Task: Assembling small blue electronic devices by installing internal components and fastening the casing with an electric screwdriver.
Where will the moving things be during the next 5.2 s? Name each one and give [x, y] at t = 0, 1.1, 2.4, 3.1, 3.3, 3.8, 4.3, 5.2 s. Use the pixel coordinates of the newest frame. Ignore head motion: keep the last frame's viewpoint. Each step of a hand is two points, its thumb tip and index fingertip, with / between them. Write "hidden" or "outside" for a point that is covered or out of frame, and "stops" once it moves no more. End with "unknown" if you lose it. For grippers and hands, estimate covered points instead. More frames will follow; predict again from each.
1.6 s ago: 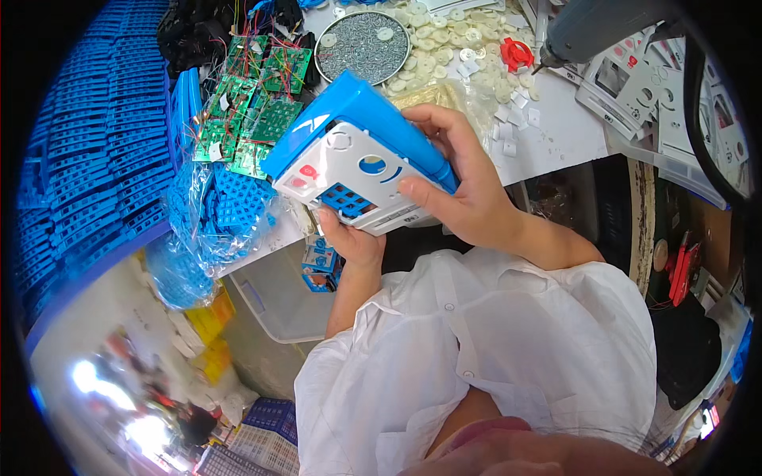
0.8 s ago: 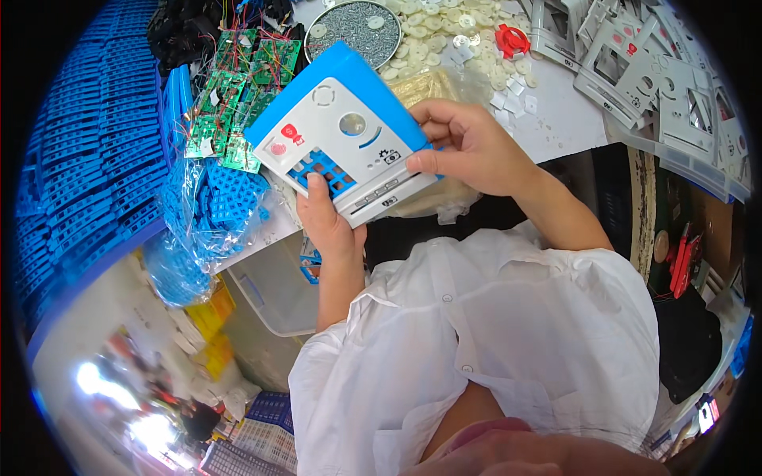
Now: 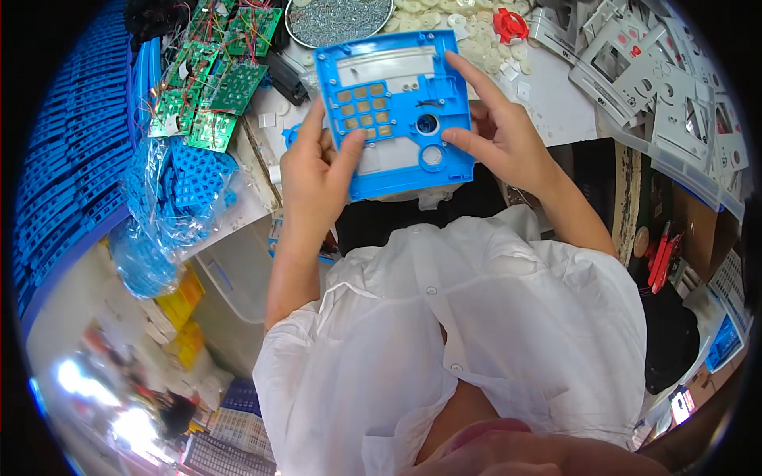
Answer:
small white plastic disc: hidden hidden [491, 32] [436, 141] [416, 180] [425, 127] stops
left hand: [356, 131]/[328, 95] [366, 163]/[378, 120] [411, 164]/[417, 138] [420, 191]/[430, 171] [418, 197]/[432, 181] [404, 161]/[409, 140] [410, 161]/[423, 130] [407, 164]/[419, 136]
right hand: [448, 136]/[451, 60] [444, 134]/[425, 95] [488, 35]/[497, 21] [432, 175]/[413, 165] [440, 180]/[423, 170] [430, 122]/[447, 122] [432, 123]/[448, 125] [452, 154]/[440, 136]

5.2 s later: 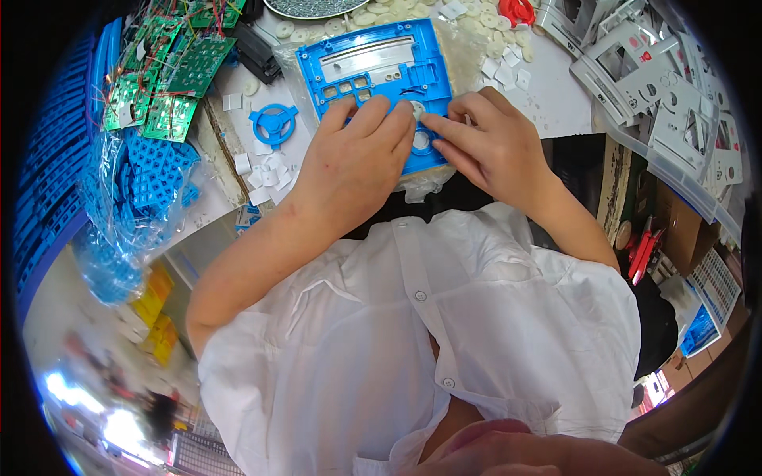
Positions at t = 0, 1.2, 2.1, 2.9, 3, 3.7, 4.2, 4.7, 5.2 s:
blue keypad button sheet: hidden hidden hidden hidden [148, 151] [209, 196] [366, 175] [352, 119] [347, 108]
left hand: [392, 153]/[407, 122] [350, 169]/[357, 130] [126, 124]/[122, 136] [159, 125]/[140, 129] [160, 148]/[136, 157] [218, 188]/[192, 208] [352, 163]/[344, 143] [314, 161]/[307, 138] [339, 156]/[342, 137]
right hand: [444, 143]/[433, 123] [478, 112]/[474, 100] [474, 112]/[468, 100] [472, 118]/[465, 105] [465, 117]/[456, 105] [434, 136]/[422, 123] [399, 165]/[381, 149] [365, 109]/[350, 87] [371, 99]/[354, 70]

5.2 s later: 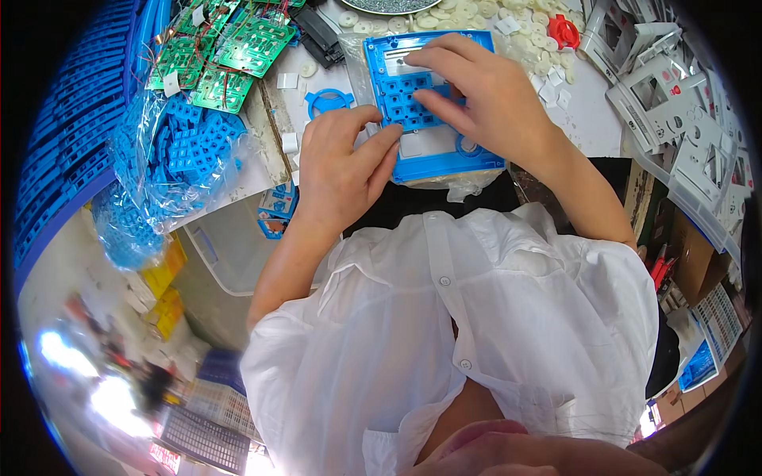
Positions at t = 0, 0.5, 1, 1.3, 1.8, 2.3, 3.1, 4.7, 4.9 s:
brown-backed circuit board with wires: hidden hidden hidden hidden hidden [246, 45] hidden [353, 133] [342, 115]
left hand: [388, 148]/[395, 130] [387, 156]/[396, 117] [388, 154]/[393, 115] [385, 156]/[390, 116] [384, 161]/[393, 131] [259, 63]/[249, 46] unknown
right hand: [428, 98]/[416, 68] [429, 185]/[409, 110] [434, 186]/[411, 110] [440, 189]/[425, 109] [449, 192]/[441, 125] [465, 176]/[455, 128] [450, 158]/[440, 137] [484, 107]/[481, 95] [443, 134]/[432, 117]

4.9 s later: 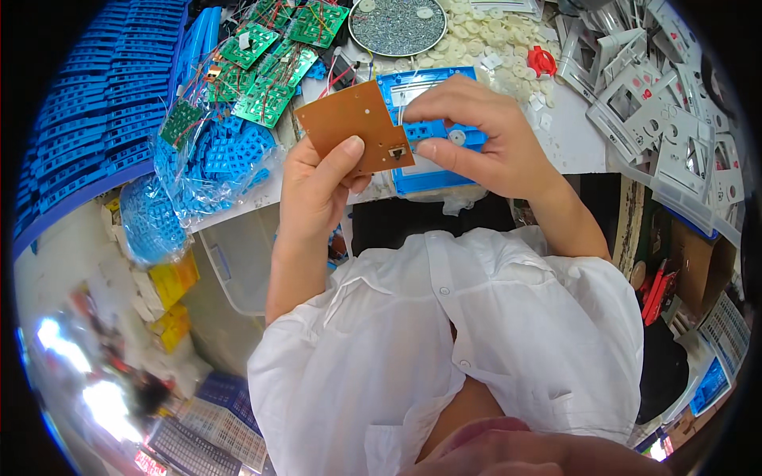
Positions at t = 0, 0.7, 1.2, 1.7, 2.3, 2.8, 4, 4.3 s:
brown-backed circuit board with wires: [355, 130] [348, 123] [321, 114] [365, 140] [368, 148] [359, 138] [417, 173] [417, 166]
left hand: [348, 137]/[360, 118] [335, 122]/[357, 108] [306, 126]/[329, 99] [361, 152]/[378, 122] [369, 155]/[383, 132] [351, 147]/[363, 124] [411, 181]/[418, 161] [409, 181]/[416, 163]
right hand: [428, 141]/[420, 129] [414, 125]/[409, 113] [394, 148]/[376, 145] [424, 225]/[395, 163] [424, 149]/[395, 123] [430, 161]/[410, 119] [419, 172]/[392, 155] [410, 158]/[391, 129]

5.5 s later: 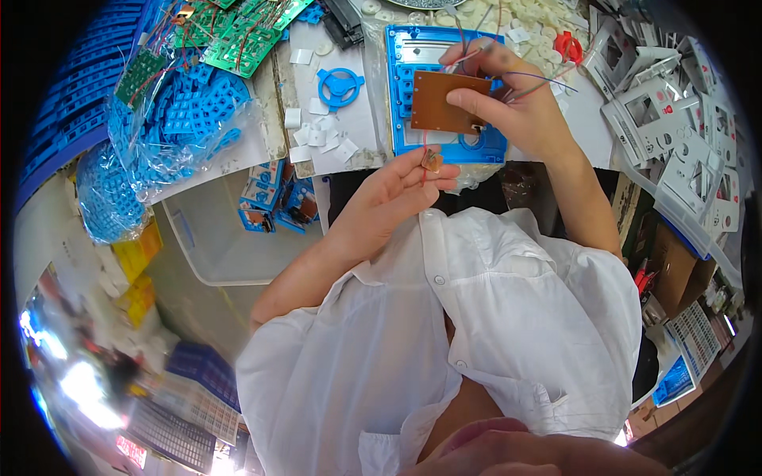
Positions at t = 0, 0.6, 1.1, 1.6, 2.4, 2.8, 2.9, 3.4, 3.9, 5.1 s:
brown-backed circuit board with wires: [450, 102] [433, 90] [424, 87] stops
gray electric screwdriver: hidden hidden hidden hidden hidden hidden [608, 5] [612, 34] [695, 202] [625, 131]
left hand: [432, 190]/[437, 150] [422, 197]/[423, 142] [415, 158]/[416, 116] [426, 163]/[431, 111] [418, 146]/[431, 110] outside outside outside [472, 161]/[479, 146] [434, 137]/[420, 134]
right hand: [453, 97]/[448, 74] [433, 84]/[425, 55] [427, 80]/[418, 44] [482, 145]/[493, 89] [645, 66]/[684, 55] unknown

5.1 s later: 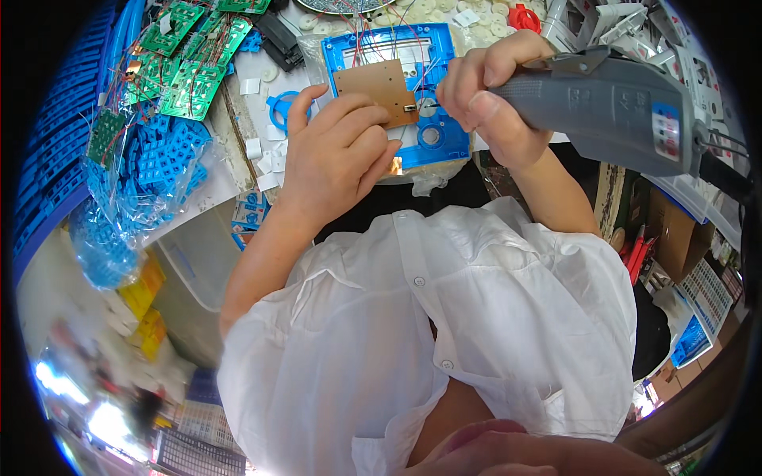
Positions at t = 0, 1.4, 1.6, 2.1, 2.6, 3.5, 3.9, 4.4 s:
brown-backed circuit board with wires: [375, 94] [375, 94] [375, 94] [366, 98] [355, 101] [366, 94] stops
gray electric screwdriver: [589, 105] [573, 127] [561, 130] [530, 121] [520, 158] [653, 56] [647, 89] [645, 57]
left hand: [391, 143]/[376, 143] [385, 137]/[385, 130] [384, 136]/[384, 115] [338, 133]/[357, 80] [341, 132]/[361, 86] outside [420, 93]/[418, 86] outside
right hand: [474, 103]/[497, 79] [453, 177]/[453, 103] [438, 167]/[442, 102] [402, 152]/[415, 106] [372, 153]/[397, 131] [604, 46]/outside [606, 122]/[583, 37] [569, 71]/outside

